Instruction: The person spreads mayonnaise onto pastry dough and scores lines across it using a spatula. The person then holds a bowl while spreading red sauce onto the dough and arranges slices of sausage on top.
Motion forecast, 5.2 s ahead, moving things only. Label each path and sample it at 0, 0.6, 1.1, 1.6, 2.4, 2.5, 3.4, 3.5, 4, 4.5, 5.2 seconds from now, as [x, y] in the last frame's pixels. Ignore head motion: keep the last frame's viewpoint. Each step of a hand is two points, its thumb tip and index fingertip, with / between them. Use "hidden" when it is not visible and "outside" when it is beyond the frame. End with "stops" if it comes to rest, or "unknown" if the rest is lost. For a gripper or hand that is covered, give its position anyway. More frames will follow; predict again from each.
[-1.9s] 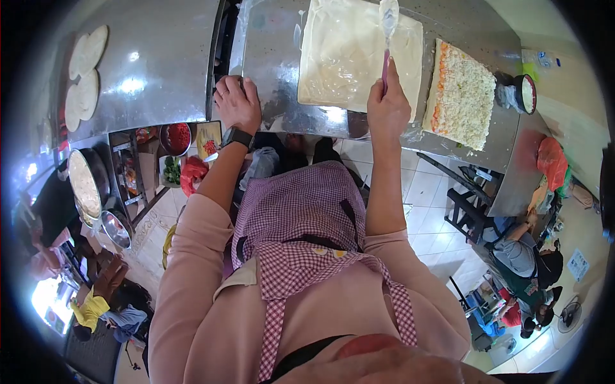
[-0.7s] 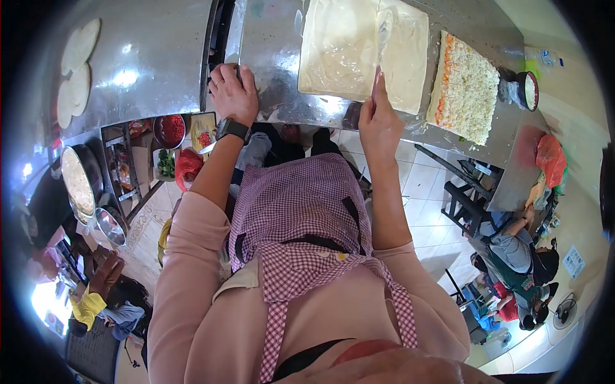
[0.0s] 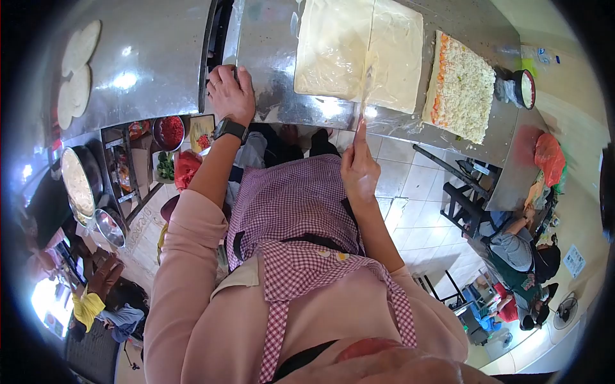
cream spatula with pink handle: [363, 108] [372, 145] [355, 24] [347, 20] [341, 52] [339, 59] [330, 114] [330, 127] [406, 86] [411, 49] [404, 69]
right hand: [354, 147]/[366, 122] [360, 181]/[375, 156] [349, 64]/[361, 35] [340, 57]/[351, 31] [334, 97]/[344, 65] [332, 104]/[345, 72] [322, 156]/[337, 129] [322, 171]/[335, 144] [388, 127]/[406, 102] [403, 79]/[413, 58] [396, 102]/[407, 75]

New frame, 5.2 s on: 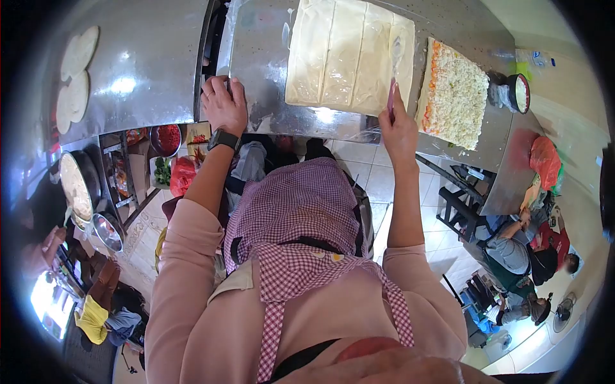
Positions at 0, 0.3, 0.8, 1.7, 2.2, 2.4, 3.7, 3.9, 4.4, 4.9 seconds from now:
cream spatula with pink handle: [394, 79] [390, 97] [383, 126] [474, 202] [482, 193] [484, 186] [457, 289] [440, 306] [400, 330] [358, 353]
left hand: [236, 79]/[225, 79] [236, 79]/[225, 79] [236, 79]/[225, 80] [232, 81]/[222, 81] [227, 80]/[216, 88] [229, 81]/[218, 90] [510, 231]/[512, 229] [506, 256]/[504, 255] [448, 267]/[447, 263] [429, 279]/[429, 274]
right hand: [386, 111]/[397, 84] [379, 131]/[393, 106] [372, 162]/[386, 137] [450, 228]/[467, 218] [467, 219]/[485, 208] [468, 211]/[485, 200] [456, 290]/[456, 294] [445, 302]/[442, 307] [409, 326]/[403, 331] [366, 353]/[362, 353]

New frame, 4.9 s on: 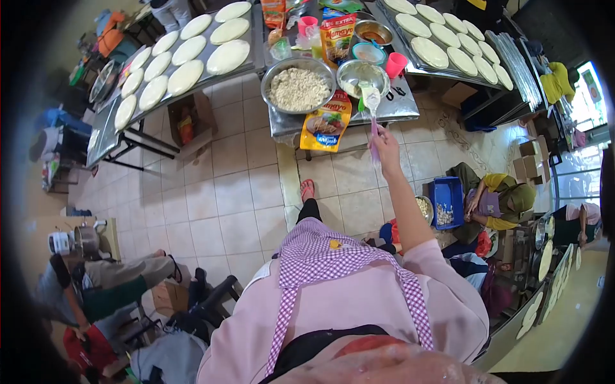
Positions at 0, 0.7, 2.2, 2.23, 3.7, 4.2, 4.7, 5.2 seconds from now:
cream spatula with pink handle: [373, 117] [367, 95] [367, 95] [367, 95] hidden hidden hidden hidden
steel bowl of red sauce: [373, 34] [373, 34] [399, 187] [398, 198] [420, 368] [441, 349] [459, 328] [462, 334]
blue silicone spatula: [374, 40] [374, 40] [389, 213] [386, 223] [419, 383] outside outside outside
left hand: [253, 268]/[253, 267] [257, 170]/[257, 172] [395, 152]/[403, 153] [396, 164]/[404, 166] [436, 376]/[442, 370] [456, 367]/[454, 366] [484, 343]/[481, 344] [486, 351]/[483, 351]
right hand: [373, 137]/[373, 127] [392, 62]/[393, 62] [428, 214]/[438, 209] [425, 229]/[435, 223] outside outside outside outside

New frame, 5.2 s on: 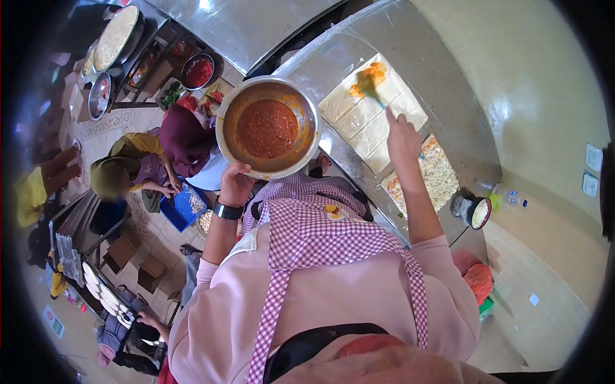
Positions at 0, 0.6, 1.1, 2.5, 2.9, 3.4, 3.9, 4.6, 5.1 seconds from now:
steel bowl of red sauce: [268, 128] [265, 131] [259, 133] [260, 131] [265, 128] [313, 128] [284, 122] [276, 126] [277, 126]
blue silicone spatula: [381, 104] [378, 104] [371, 112] [363, 116] [353, 124] [343, 145] [388, 119] [397, 111] [409, 99]
left hand: [244, 169]/[252, 153] [244, 169]/[250, 159] [241, 171]/[246, 161] [246, 167]/[246, 147] [254, 165]/[244, 138] [294, 162]/[271, 115] [268, 159]/[252, 124] [261, 163]/[249, 134] [261, 165]/[250, 134]
right hand: [399, 128]/[393, 111] [398, 127]/[390, 110] [385, 140]/[377, 121] [385, 142]/[374, 124] [377, 153]/[366, 137] [361, 160]/[354, 148] [401, 147]/[396, 131] [409, 139]/[400, 122] [417, 122]/[410, 107]

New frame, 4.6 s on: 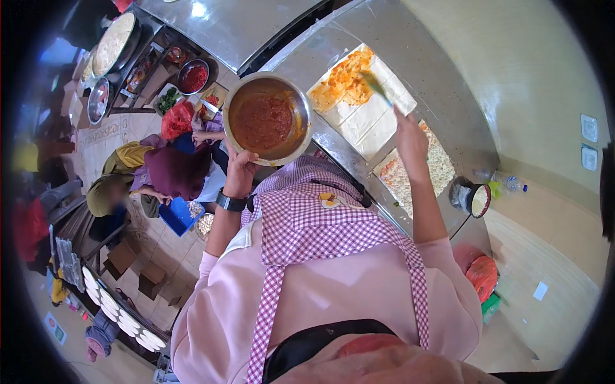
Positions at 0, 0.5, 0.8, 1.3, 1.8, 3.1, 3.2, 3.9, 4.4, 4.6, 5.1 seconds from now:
steel bowl of red sauce: [267, 119] [268, 119] [269, 120] [264, 120] [265, 120] [282, 119] [271, 119] [254, 124] [254, 124] [255, 124] [255, 119]
blue silicone spatula: [387, 100] [400, 88] [389, 81] [400, 90] [368, 119] [335, 131] [370, 115] [342, 118] [390, 68] [369, 89] [348, 116]
left hand: [253, 156]/[241, 129] [253, 157]/[242, 128] [254, 158]/[243, 129] [250, 157]/[240, 131] [250, 156]/[244, 132] [266, 155]/[250, 120] [257, 154]/[242, 123] [244, 160]/[232, 135] [243, 161]/[231, 136] [245, 162]/[233, 137] [241, 156]/[238, 136]
right hand: [401, 127]/[392, 110] [409, 110]/[401, 96] [404, 104]/[394, 89] [415, 107]/[407, 96] [389, 138]/[379, 125] [369, 154]/[358, 140] [389, 137]/[381, 124] [367, 132]/[355, 120] [401, 82]/[392, 70] [390, 98]/[381, 89] [371, 129]/[359, 120]

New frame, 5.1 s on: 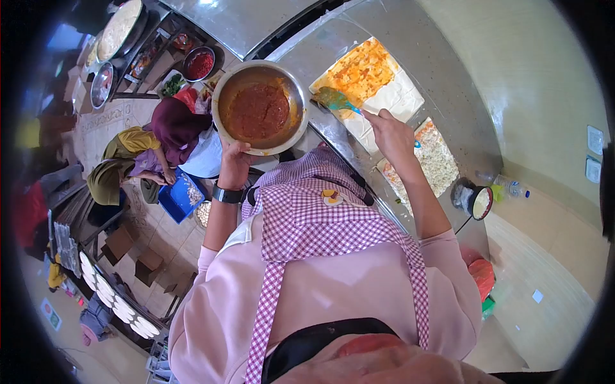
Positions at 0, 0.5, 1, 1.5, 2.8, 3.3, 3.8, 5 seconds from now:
steel bowl of red sauce: [260, 108] [260, 105] [264, 103] [282, 90] [410, 207] [395, 292] [306, 341] [144, 352]
blue silicone spatula: [356, 109] [362, 125] [418, 83] [417, 96] [380, 231] [357, 289] [290, 329] [147, 347]
left hand: [244, 144]/[242, 124] [244, 144]/[237, 121] [246, 142]/[242, 120] [250, 126]/[257, 110] [380, 186]/[390, 191] [419, 245]/[409, 248] [336, 343]/[327, 334] [238, 383]/[238, 376]
right hand: [378, 123]/[367, 114] [383, 146]/[372, 129] [429, 100]/[421, 87] [426, 116]/[421, 103] [377, 306]/[393, 288] [343, 320]/[355, 315] [277, 329]/[274, 329] [144, 348]/[141, 345]

